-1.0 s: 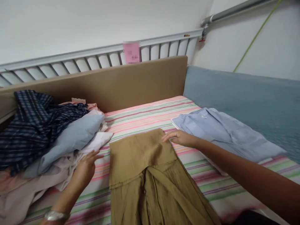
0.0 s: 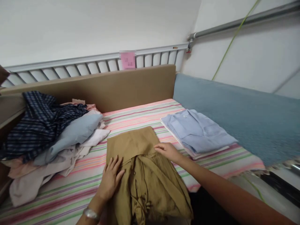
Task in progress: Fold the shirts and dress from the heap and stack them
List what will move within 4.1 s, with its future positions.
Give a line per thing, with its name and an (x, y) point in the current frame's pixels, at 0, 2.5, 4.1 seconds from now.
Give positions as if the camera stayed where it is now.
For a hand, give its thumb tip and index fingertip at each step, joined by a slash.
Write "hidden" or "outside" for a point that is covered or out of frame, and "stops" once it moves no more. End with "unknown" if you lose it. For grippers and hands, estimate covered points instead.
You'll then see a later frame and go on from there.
olive-khaki garment: (141, 175) (138, 170) (135, 166)
left hand: (123, 169)/(122, 158) (102, 166)/(104, 166) unknown
right hand: (155, 149)/(152, 150) (163, 145)/(162, 144) (147, 153)/(148, 143)

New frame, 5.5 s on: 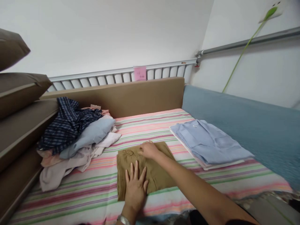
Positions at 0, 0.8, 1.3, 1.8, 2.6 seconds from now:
olive-khaki garment: (146, 169) (146, 169) (149, 159) (182, 144) (210, 138)
left hand: (147, 179)/(147, 166) (134, 171)/(132, 160) unknown
right hand: (140, 152)/(140, 150) (153, 150)/(152, 144) (164, 154)/(164, 151) (209, 141)/(203, 137) (230, 148)/(228, 146)

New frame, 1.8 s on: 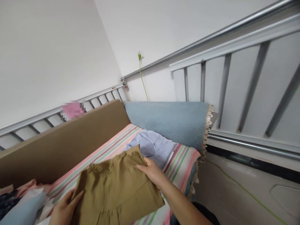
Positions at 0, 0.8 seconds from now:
olive-khaki garment: (115, 189) (148, 150)
left hand: (88, 181)/(87, 180) (131, 135)/(130, 135)
right hand: (137, 166)/(134, 162) (161, 151)/(161, 149)

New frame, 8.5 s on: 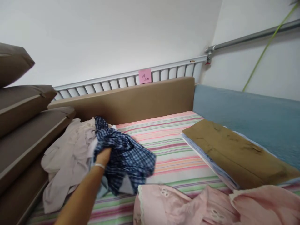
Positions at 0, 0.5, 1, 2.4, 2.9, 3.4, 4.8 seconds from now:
pink eyelet blouse: hidden hidden outside outside outside outside (133, 224)
navy plaid shirt: (124, 155) (79, 147) (78, 158) stops
left hand: (111, 147)/(113, 149) (65, 155)/(67, 156) (129, 223)/(129, 205) unknown

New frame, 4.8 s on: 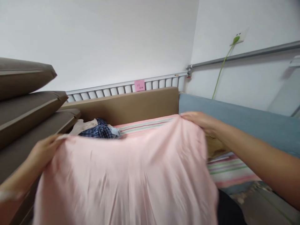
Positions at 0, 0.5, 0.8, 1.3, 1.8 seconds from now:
pink eyelet blouse: (129, 178) (144, 169) (146, 172) (146, 179) (152, 186)
left hand: (63, 133)/(64, 132) (111, 180)/(112, 173) (109, 194)/(102, 191) (92, 205)/(92, 203) (94, 222)/(93, 221)

